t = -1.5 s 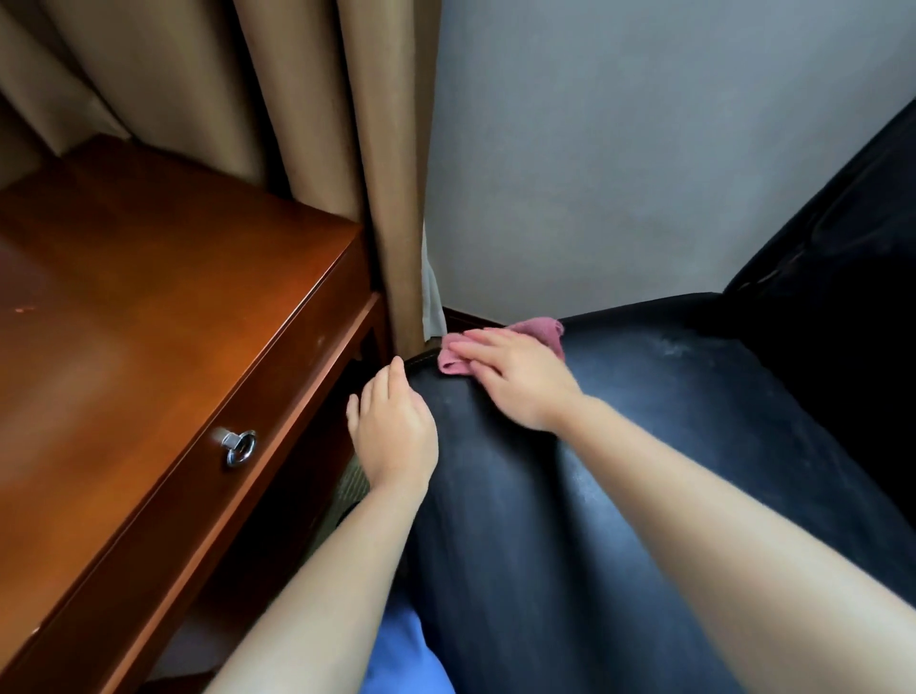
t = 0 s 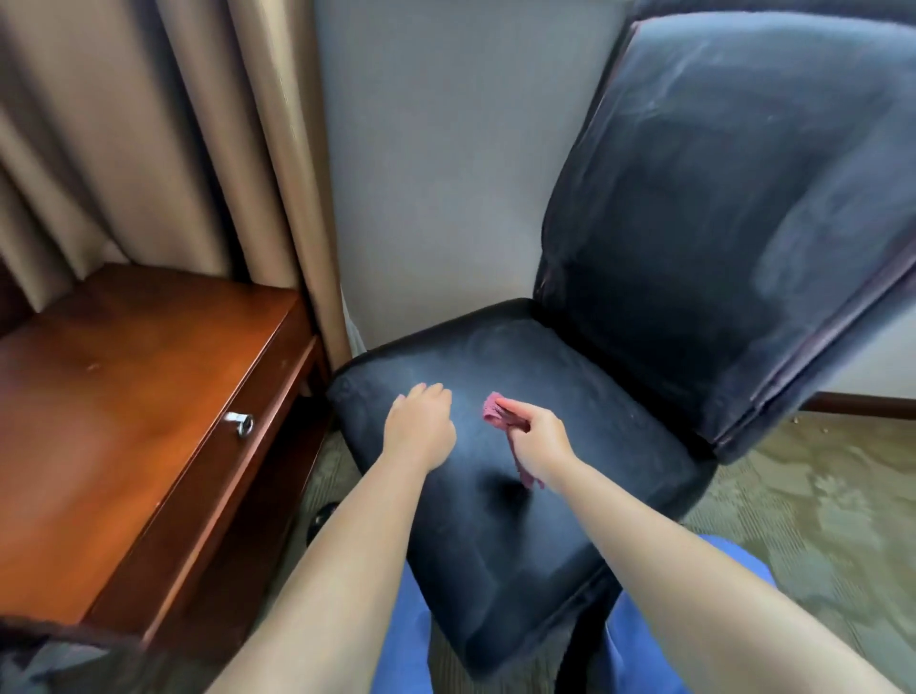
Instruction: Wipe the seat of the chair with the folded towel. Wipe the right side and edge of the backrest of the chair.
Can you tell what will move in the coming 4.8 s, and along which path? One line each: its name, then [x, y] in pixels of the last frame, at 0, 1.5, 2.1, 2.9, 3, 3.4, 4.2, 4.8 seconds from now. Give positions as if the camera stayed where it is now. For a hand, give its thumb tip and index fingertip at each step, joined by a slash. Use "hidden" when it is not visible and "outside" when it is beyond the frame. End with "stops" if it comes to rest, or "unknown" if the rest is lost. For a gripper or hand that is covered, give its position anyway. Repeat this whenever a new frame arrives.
pink folded towel: [507, 426] outside outside outside outside outside outside outside
left hand: [440, 409]/[445, 389] [842, 354]/[856, 319] outside outside outside outside [866, 341]/outside [839, 371]/outside
right hand: [532, 436]/[498, 403] outside outside outside outside outside outside outside

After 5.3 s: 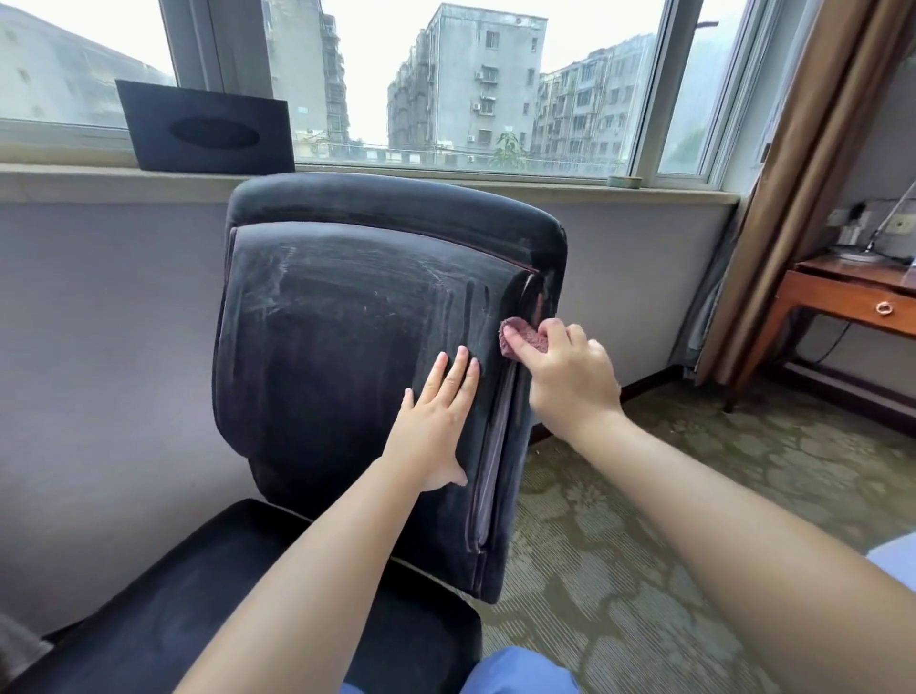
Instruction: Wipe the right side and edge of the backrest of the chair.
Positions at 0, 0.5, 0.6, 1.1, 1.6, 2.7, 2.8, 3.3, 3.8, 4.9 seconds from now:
pink folded towel: [520, 338] [503, 402] [490, 456] [487, 475] [515, 374] [556, 292] [539, 346] [525, 395] [517, 432] [523, 355]
left hand: [467, 479]/[471, 358] [463, 490]/[467, 368] [463, 494]/[467, 373] [458, 511]/[465, 389] [461, 489]/[464, 384] [507, 392]/[482, 314] [504, 393]/[481, 318] [497, 393]/[484, 318] [500, 410]/[482, 324] [496, 414]/[481, 325]
right hand: [546, 367]/[518, 329] [526, 434]/[494, 393] [522, 482]/[481, 448] [518, 495]/[481, 468] [545, 404]/[506, 370] [583, 320]/[556, 282] [560, 377]/[538, 344] [537, 448]/[525, 394] [539, 479]/[515, 430] [541, 367]/[530, 330]

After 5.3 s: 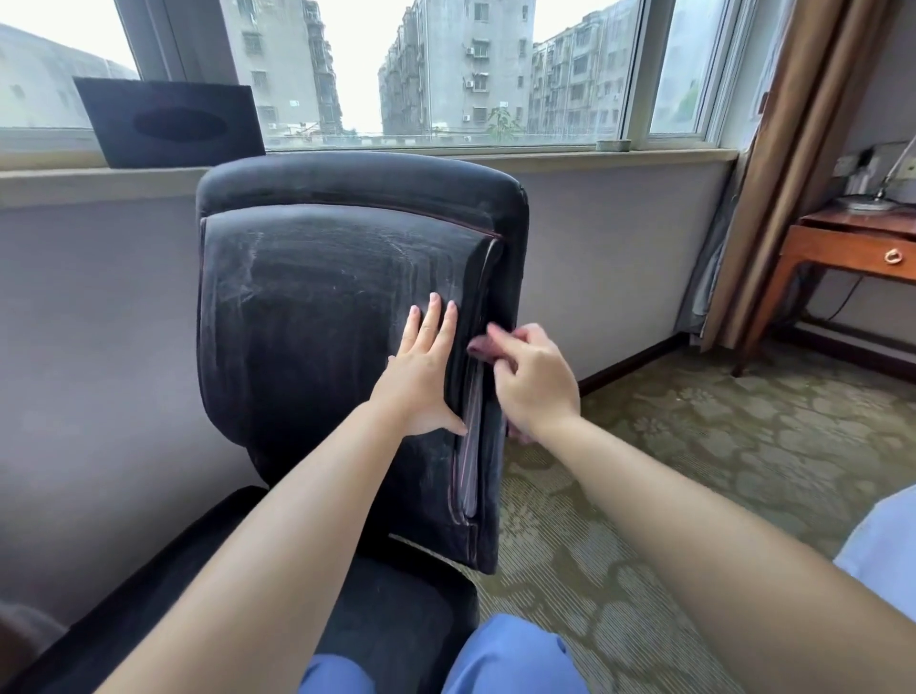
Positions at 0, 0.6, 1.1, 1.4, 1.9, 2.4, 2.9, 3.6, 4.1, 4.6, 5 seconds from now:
pink folded towel: [485, 349] [479, 363] [472, 406] [479, 389] [474, 391] [461, 423] [460, 449] [455, 477] [449, 422] [434, 409] [441, 464]
left hand: [471, 433]/[446, 299] [460, 463]/[445, 324] [452, 477]/[441, 339] [450, 474]/[440, 341] [451, 472]/[440, 342] [448, 475]/[442, 349] [437, 478]/[440, 356] [446, 464]/[433, 365] [431, 437]/[414, 341] [414, 440]/[390, 348] [404, 471]/[396, 377]
right hand: [503, 351]/[487, 319] [483, 376]/[477, 353] [476, 422]/[468, 409] [490, 391]/[481, 377] [477, 400]/[469, 394] [465, 442]/[455, 425] [474, 456]/[462, 444] [466, 486]/[454, 477] [439, 410]/[440, 406] [424, 401]/[424, 394] [426, 453]/[432, 443]

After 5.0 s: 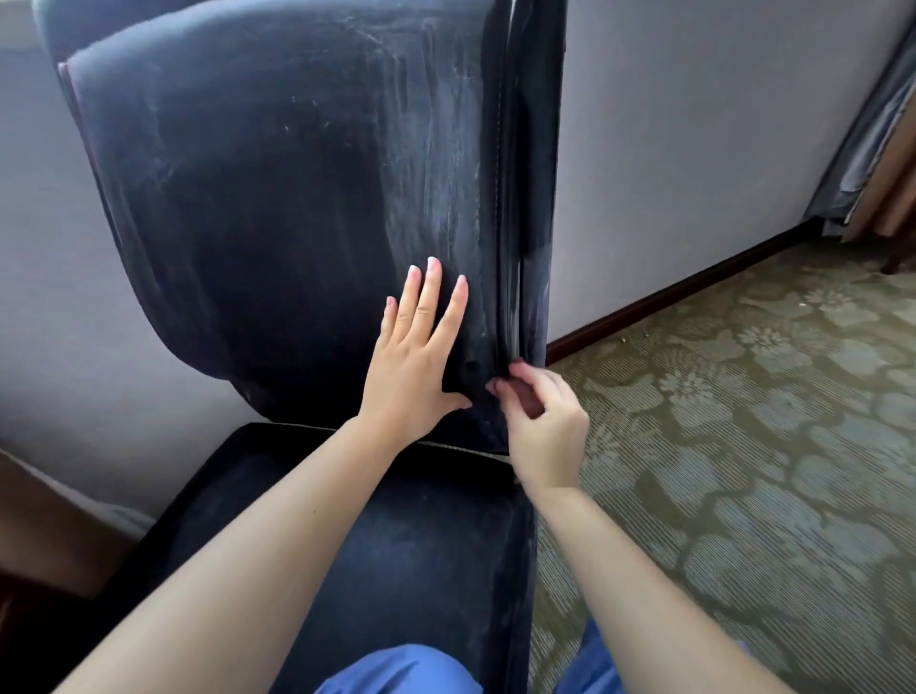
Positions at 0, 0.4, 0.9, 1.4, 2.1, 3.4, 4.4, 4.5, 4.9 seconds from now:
pink folded towel: [521, 395] [522, 377] [517, 374] [510, 342] [510, 333] [514, 244] [515, 254] [517, 233] [515, 359]
left hand: [469, 402]/[454, 273] [478, 407]/[454, 292] [470, 414]/[449, 305] [464, 413]/[439, 301] [486, 378]/[442, 255] [493, 316]/[449, 155] [495, 318]/[450, 144] [485, 334]/[449, 162] [487, 380]/[453, 227]
right hand: [499, 380]/[506, 367] [507, 364]/[524, 345] [509, 362]/[504, 355] [507, 334]/[495, 331] [505, 323]/[494, 321] [502, 234]/[504, 237] [501, 245]/[502, 249] [500, 217]/[498, 221] [500, 352]/[498, 352]

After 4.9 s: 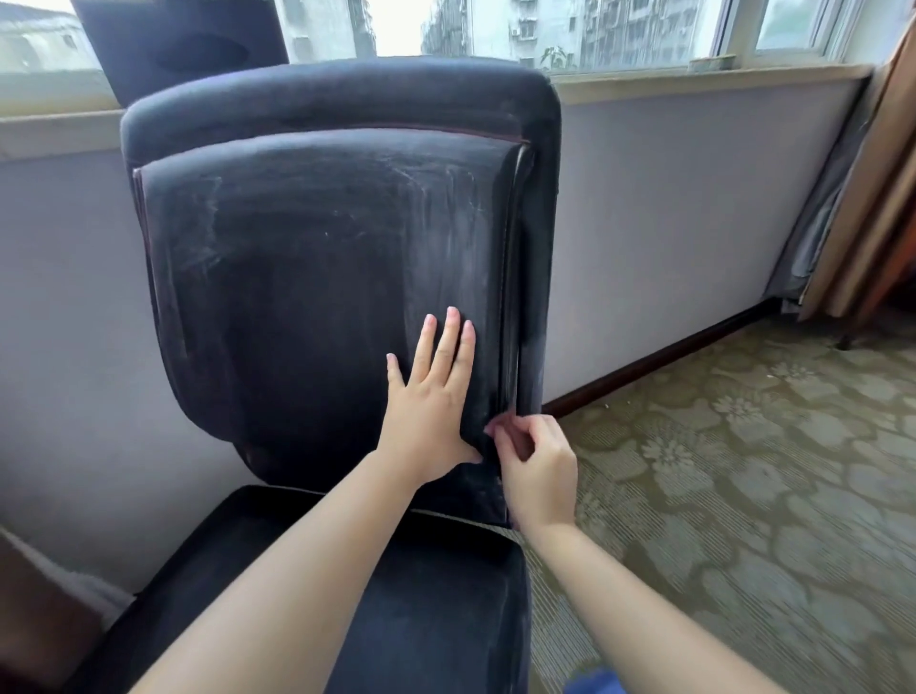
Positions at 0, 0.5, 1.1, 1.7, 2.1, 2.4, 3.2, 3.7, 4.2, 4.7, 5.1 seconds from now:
pink folded towel: [511, 434] [513, 489] [522, 485] [516, 492] [515, 492] [505, 487] [506, 505] [511, 560] [525, 578] [520, 504] [530, 506]
left hand: [485, 453]/[460, 321] [485, 490]/[459, 363] [472, 505]/[456, 392] [465, 512]/[452, 414] [464, 518]/[452, 419] [467, 515]/[451, 427] [452, 537]/[458, 461] [449, 557]/[451, 495] [466, 562]/[456, 503] [483, 539]/[470, 481] [484, 519]/[474, 464]
right hand: [497, 427]/[496, 427] [503, 480]/[495, 478] [516, 482]/[514, 478] [513, 480]/[512, 480] [505, 481]/[504, 473] [504, 479]/[494, 479] [509, 481]/[507, 497] [502, 513]/[505, 528] [496, 521]/[506, 533] [514, 476]/[512, 469] [528, 446]/[527, 437]

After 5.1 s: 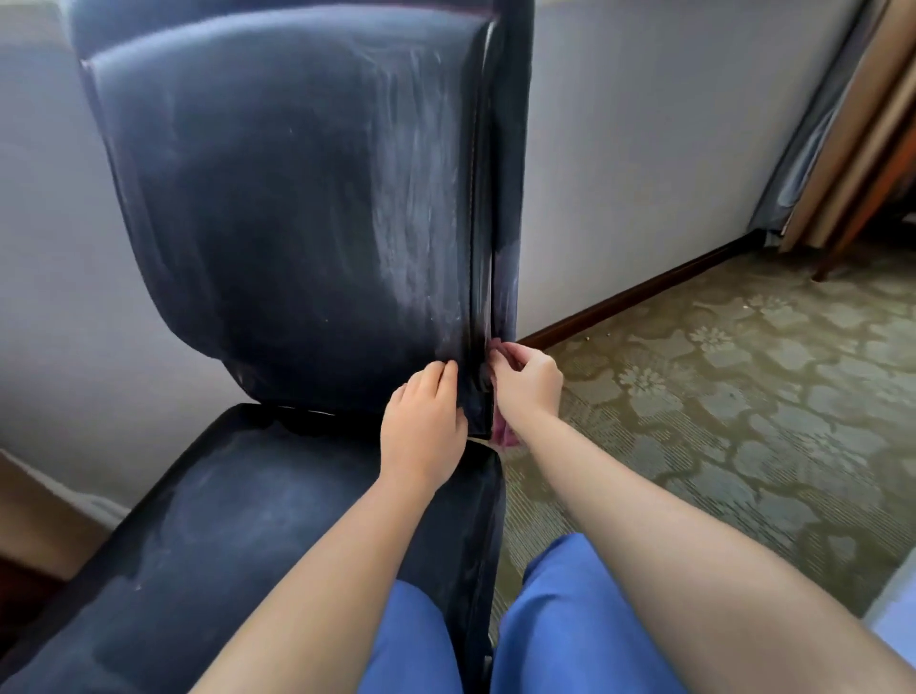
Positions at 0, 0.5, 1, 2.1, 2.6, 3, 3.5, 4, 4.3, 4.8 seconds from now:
pink folded towel: [499, 401] [517, 273] [513, 333] [491, 429] [499, 336] [490, 454] [520, 402] [509, 355] [495, 466] [503, 430]
left hand: [456, 412]/[448, 365] [489, 351]/[453, 253] [476, 388]/[447, 279] [466, 376]/[442, 264] [473, 386]/[448, 274] [475, 405]/[455, 293] [477, 424]/[471, 310] [472, 420]/[464, 311] [473, 408]/[460, 310] [462, 429]/[459, 326]
right hand: [498, 346]/[498, 341] [524, 240]/[524, 231] [504, 346]/[498, 322] [510, 371]/[500, 383] [515, 280]/[506, 285] [520, 400]/[511, 403] [531, 365]/[529, 367] [523, 306]/[520, 302] [514, 415]/[507, 415] [517, 403]/[506, 395]

